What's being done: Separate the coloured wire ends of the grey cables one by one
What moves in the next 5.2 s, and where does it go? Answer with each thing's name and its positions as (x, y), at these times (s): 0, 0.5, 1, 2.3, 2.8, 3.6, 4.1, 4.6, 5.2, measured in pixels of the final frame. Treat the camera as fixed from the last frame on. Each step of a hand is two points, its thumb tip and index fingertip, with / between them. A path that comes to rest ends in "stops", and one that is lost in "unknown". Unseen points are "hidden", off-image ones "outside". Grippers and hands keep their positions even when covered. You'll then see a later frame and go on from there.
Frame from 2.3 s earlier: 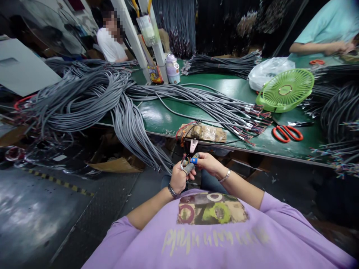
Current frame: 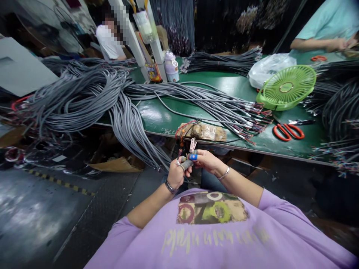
left hand: (192, 161)/(189, 165) (189, 159)/(187, 164) (190, 155)/(188, 160) (195, 167)/(192, 171) (193, 165)/(194, 171) (194, 165)/(193, 168) (196, 168)/(195, 173) (194, 167)/(192, 171) (190, 163)/(189, 167)
right hand: (190, 157)/(194, 158) (192, 154)/(195, 157) (196, 141)/(194, 149) (193, 164)/(195, 164) (195, 164)/(196, 164) (192, 163)/(196, 164) (198, 157)/(196, 158) (191, 165)/(194, 165) (191, 159)/(191, 161)

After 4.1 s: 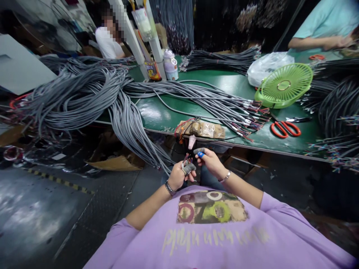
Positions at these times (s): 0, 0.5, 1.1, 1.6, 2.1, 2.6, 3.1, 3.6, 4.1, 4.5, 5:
left hand: (195, 165)/(193, 169) (192, 164)/(191, 168) (189, 160)/(188, 164) (187, 158)/(186, 162) (191, 162)/(190, 166) (189, 163)/(188, 167) (185, 158)/(186, 163) (190, 162)/(189, 165) (193, 165)/(192, 167) (187, 161)/(187, 165) (186, 160)/(186, 163)
right hand: (196, 154)/(195, 154) (190, 161)/(193, 162) (189, 156)/(190, 158) (188, 157)/(190, 159) (188, 158)/(189, 161) (187, 158)/(192, 162) (191, 155)/(194, 158) (189, 159)/(192, 160) (192, 156)/(195, 157) (191, 154)/(192, 158) (189, 156)/(191, 158)

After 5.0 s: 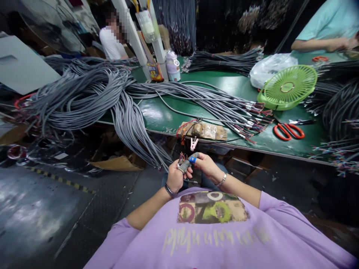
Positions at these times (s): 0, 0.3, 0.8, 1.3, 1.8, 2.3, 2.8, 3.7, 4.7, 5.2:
grey cables with coloured wire ends: (184, 162) (183, 157) (187, 155) (184, 157) (186, 155) (185, 158) (187, 161) (184, 157) (186, 160) (183, 157)
left hand: (188, 161)/(188, 164) (189, 156)/(189, 161) (194, 153)/(193, 157) (190, 156)/(190, 159) (191, 152)/(191, 155) (190, 157)/(191, 160) (194, 161)/(192, 164) (191, 154)/(191, 158) (193, 159)/(191, 163) (189, 154)/(189, 158)
right hand: (191, 158)/(192, 160) (200, 139)/(195, 147) (198, 134)/(191, 142) (198, 138)/(190, 144) (197, 136)/(191, 143) (194, 147)/(192, 154) (195, 152)/(196, 158) (195, 139)/(191, 146) (191, 157)/(194, 158) (198, 139)/(193, 146)

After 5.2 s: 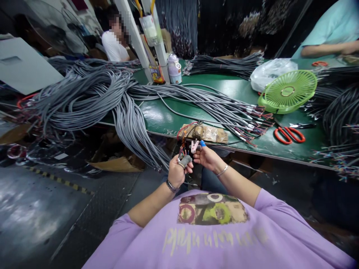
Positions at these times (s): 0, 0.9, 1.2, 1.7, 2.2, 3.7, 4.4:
grey cables with coloured wire ends: (183, 159) (184, 162) (182, 170) (190, 177) (193, 175) (188, 169) (189, 172)
left hand: (190, 157)/(189, 161) (188, 159)/(192, 162) (188, 164)/(191, 168) (198, 177)/(197, 173) (201, 180)/(199, 181) (193, 166)/(192, 170) (198, 169)/(194, 171)
right hand: (198, 142)/(194, 149) (203, 145)/(199, 152) (201, 158)/(200, 158) (193, 173)/(193, 172) (195, 171)/(198, 171) (194, 165)/(195, 165) (193, 166)/(196, 166)

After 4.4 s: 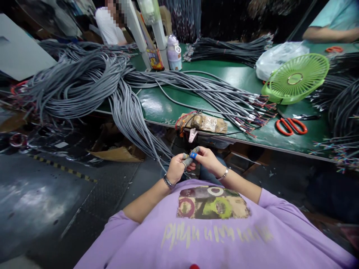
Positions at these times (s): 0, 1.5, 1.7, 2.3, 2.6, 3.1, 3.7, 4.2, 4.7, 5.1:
grey cables with coloured wire ends: (187, 161) (186, 161) (186, 160) (184, 158) (184, 151) (186, 149) (187, 149) (187, 149) (185, 150) (184, 148)
left hand: (195, 158)/(192, 160) (192, 159)/(189, 162) (190, 157)/(188, 161) (187, 156)/(184, 159) (185, 151)/(184, 152) (189, 148)/(188, 149) (189, 149)/(188, 149) (190, 149)/(189, 149) (186, 150)/(185, 151) (185, 147)/(185, 148)
right hand: (191, 155)/(193, 156) (191, 155)/(192, 156) (191, 156)/(193, 157) (198, 143)/(194, 150) (200, 132)/(194, 140) (194, 129)/(189, 137) (194, 131)/(191, 135) (195, 130)/(191, 135) (194, 132)/(192, 138) (195, 129)/(189, 136)

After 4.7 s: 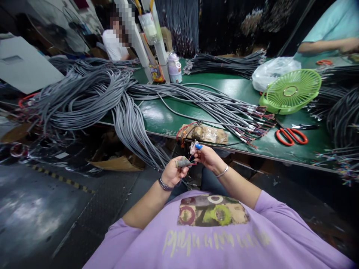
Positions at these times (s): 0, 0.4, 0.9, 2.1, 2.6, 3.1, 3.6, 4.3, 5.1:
grey cables with coloured wire ends: (186, 162) (185, 159) (187, 161) (188, 162) (188, 163) (187, 162) (187, 163) (187, 171) (185, 168)
left hand: (188, 162)/(186, 163) (187, 159)/(187, 160) (190, 160)/(189, 162) (192, 159)/(190, 163) (193, 160)/(190, 165) (190, 160)/(189, 163) (191, 161)/(189, 165) (192, 168)/(188, 174) (189, 165)/(188, 168)
right hand: (195, 144)/(193, 149) (196, 140)/(190, 147) (200, 139)/(191, 147) (196, 140)/(191, 145) (198, 140)/(191, 146) (196, 142)/(191, 147) (198, 142)/(193, 150) (202, 152)/(202, 154) (196, 156)/(197, 161)

